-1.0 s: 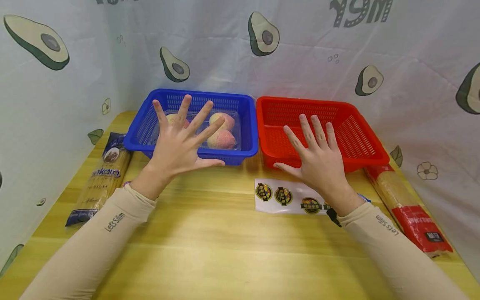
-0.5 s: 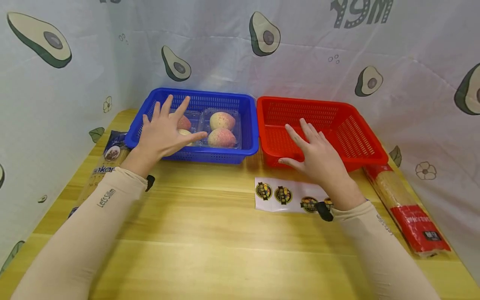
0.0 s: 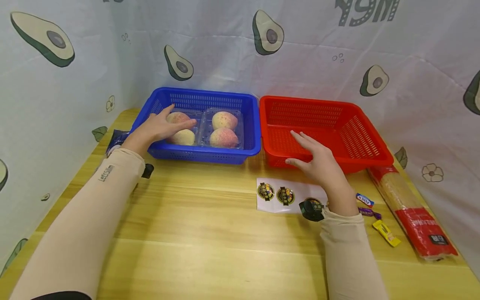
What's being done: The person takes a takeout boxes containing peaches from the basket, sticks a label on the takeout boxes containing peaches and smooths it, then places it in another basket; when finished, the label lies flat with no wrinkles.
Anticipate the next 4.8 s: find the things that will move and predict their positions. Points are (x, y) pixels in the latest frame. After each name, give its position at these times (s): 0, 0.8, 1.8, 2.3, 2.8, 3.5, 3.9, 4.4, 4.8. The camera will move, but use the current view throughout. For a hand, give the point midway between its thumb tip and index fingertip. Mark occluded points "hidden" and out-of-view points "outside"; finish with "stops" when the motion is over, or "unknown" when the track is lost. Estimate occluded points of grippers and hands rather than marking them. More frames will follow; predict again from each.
clear plastic box of two peaches: (180, 129) (178, 126) (216, 195) stops
round black and gold label: (265, 192) (265, 192) (265, 192) (265, 192) (265, 192) (264, 192) (268, 190) (229, 188) (227, 189)
left hand: (190, 111) (187, 115) (215, 166) (218, 173) (212, 190) (215, 188) unknown
right hand: (298, 148) (297, 159) (297, 159) (296, 159) (281, 172) (275, 193) (277, 186) (239, 186) (239, 190)

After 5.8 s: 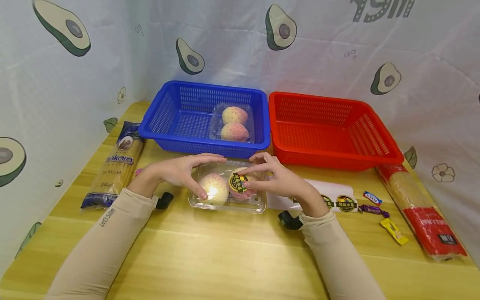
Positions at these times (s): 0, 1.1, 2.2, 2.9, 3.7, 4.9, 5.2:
clear plastic box of two peaches: (227, 187) (227, 190) (313, 112) (296, 127) stops
round black and gold label: (239, 182) (238, 188) (322, 103) (297, 125) stops
left hand: (225, 179) (169, 121) unknown
right hand: (251, 182) (254, 186) (340, 101) (318, 136) (303, 149) stops

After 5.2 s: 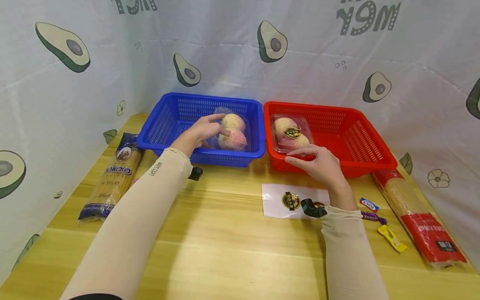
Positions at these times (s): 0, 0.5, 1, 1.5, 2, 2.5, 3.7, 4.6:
clear plastic box of two peaches: (231, 132) (232, 111) (230, 189) (226, 199) (227, 196) (228, 193) hidden (227, 193)
round black and gold label: (290, 200) (290, 200) (290, 200) (290, 200) (290, 200) (290, 200) (290, 198) (238, 188)
left hand: (235, 122) (223, 103) (222, 162) (225, 179) (227, 188) (226, 186) unknown
right hand: (297, 157) (297, 156) (297, 156) (297, 156) (298, 155) (295, 179) (301, 196) (250, 184)

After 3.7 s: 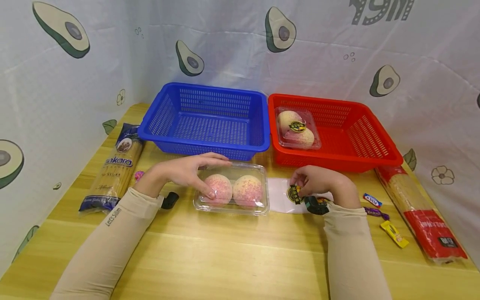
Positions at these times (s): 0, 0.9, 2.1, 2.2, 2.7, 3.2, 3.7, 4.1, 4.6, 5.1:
clear plastic box of two peaches: hidden (232, 189) (232, 188) (232, 188) (232, 188) (232, 187) (231, 189) (229, 190) (249, 179) hidden
round black and gold label: (295, 194) (243, 184) (244, 185) (244, 184) (244, 184) (244, 184) (244, 187) (241, 189) (264, 172) hidden
right hand: (306, 192) (256, 180) (252, 185) (250, 187) (259, 184) (259, 184) (259, 186) (257, 186) (285, 165) unknown

